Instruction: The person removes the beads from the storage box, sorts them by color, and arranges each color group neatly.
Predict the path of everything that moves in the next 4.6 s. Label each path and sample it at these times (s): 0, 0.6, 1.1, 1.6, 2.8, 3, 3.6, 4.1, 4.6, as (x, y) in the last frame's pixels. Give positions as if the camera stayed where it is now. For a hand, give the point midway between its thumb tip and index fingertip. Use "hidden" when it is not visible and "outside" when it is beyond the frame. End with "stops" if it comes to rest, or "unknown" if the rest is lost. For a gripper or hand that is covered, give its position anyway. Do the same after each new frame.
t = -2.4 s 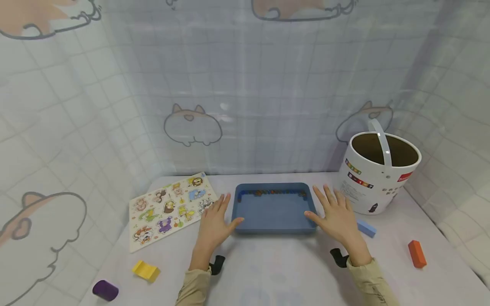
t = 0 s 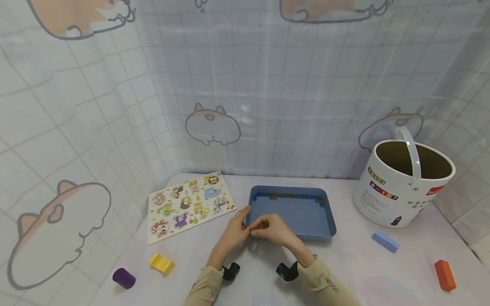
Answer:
reddish-brown bead: (251, 232) (248, 252) (250, 257) stops
blue bead: hidden hidden hidden hidden hidden (257, 197) (250, 242) (243, 271) (246, 279)
right hand: (245, 233) (242, 258) (248, 246) (254, 196) (249, 199) (250, 196) (243, 244) (238, 275) (244, 252)

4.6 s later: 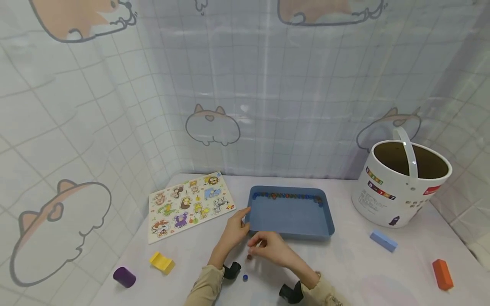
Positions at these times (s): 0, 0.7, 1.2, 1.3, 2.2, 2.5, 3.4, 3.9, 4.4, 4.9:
blue bead: hidden hidden hidden hidden (260, 189) (267, 186) (264, 233) (251, 271) (253, 278) (253, 282)
right hand: (242, 251) (256, 183) (250, 195) (249, 197) (253, 191) (259, 187) (256, 236) (246, 274) (245, 283) (252, 243)

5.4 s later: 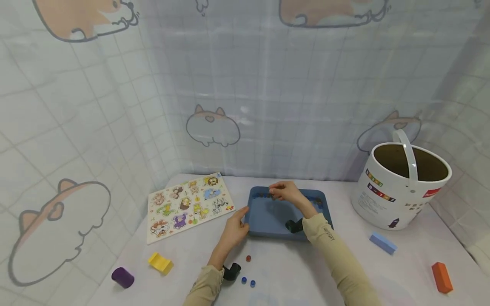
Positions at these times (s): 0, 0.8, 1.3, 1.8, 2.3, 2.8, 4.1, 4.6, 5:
blue bead: hidden hidden hidden (257, 195) (260, 212) (264, 261) (262, 283) stops
right hand: (263, 190) (248, 196) (246, 199) (251, 195) (255, 212) (258, 261) (259, 269) (270, 220) (271, 185)

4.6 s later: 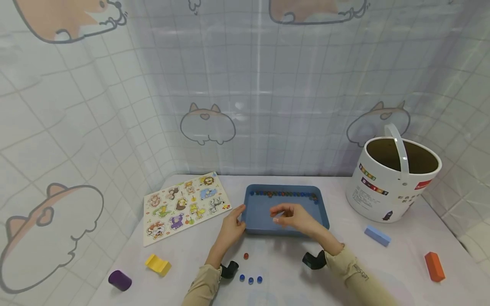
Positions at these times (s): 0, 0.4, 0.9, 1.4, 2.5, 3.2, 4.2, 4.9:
brown bead: (269, 196) (269, 196) (269, 196) (270, 196) (259, 202) (254, 257) stops
right hand: (266, 217) (266, 183) (263, 188) (263, 196) (254, 205) (248, 260) (255, 216) (248, 192)

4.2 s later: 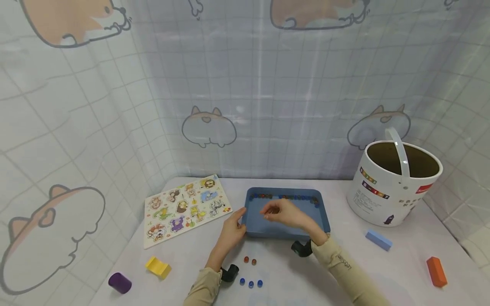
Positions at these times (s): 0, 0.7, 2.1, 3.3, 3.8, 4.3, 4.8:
dark brown bead: hidden hidden (250, 203) (261, 214) (260, 258) (261, 263) (260, 265)
right hand: (256, 218) (248, 194) (243, 204) (255, 219) (256, 263) (255, 268) (254, 242)

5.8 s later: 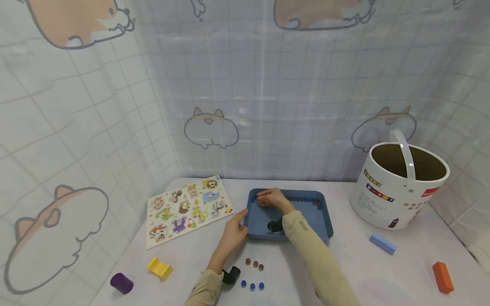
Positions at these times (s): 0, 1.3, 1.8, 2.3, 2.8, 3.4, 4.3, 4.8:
blue bead: (253, 201) (256, 195) (264, 213) (266, 250) (270, 283) (271, 287) stops
right hand: (252, 198) (249, 196) (259, 215) (261, 252) (264, 290) (262, 271) (255, 192) (250, 198)

